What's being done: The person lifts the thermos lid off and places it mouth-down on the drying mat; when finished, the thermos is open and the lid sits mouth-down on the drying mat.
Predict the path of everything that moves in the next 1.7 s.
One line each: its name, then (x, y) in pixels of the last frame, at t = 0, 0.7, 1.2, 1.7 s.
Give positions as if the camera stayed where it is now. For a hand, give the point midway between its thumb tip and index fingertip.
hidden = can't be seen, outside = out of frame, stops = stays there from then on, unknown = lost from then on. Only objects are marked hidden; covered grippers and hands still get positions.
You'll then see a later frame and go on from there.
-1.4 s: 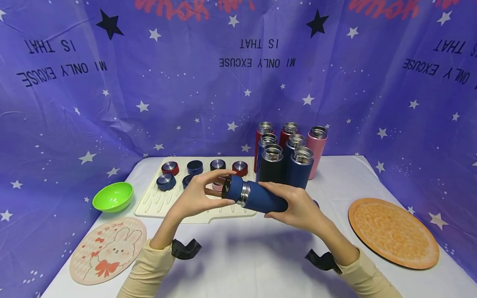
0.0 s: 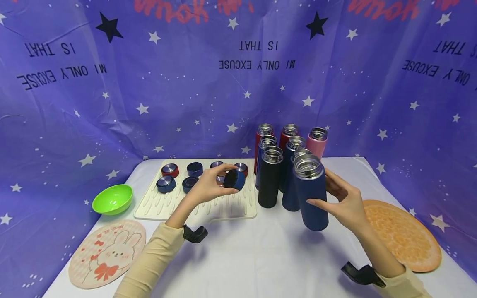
navy blue thermos body: (312, 194) (336, 171) (336, 164) (327, 162)
navy blue thermos lid: (234, 180) (238, 182) (242, 182) (243, 183)
left hand: (236, 181) (241, 183) (245, 184) (247, 184)
right hand: (316, 185) (342, 164) (341, 156) (332, 155)

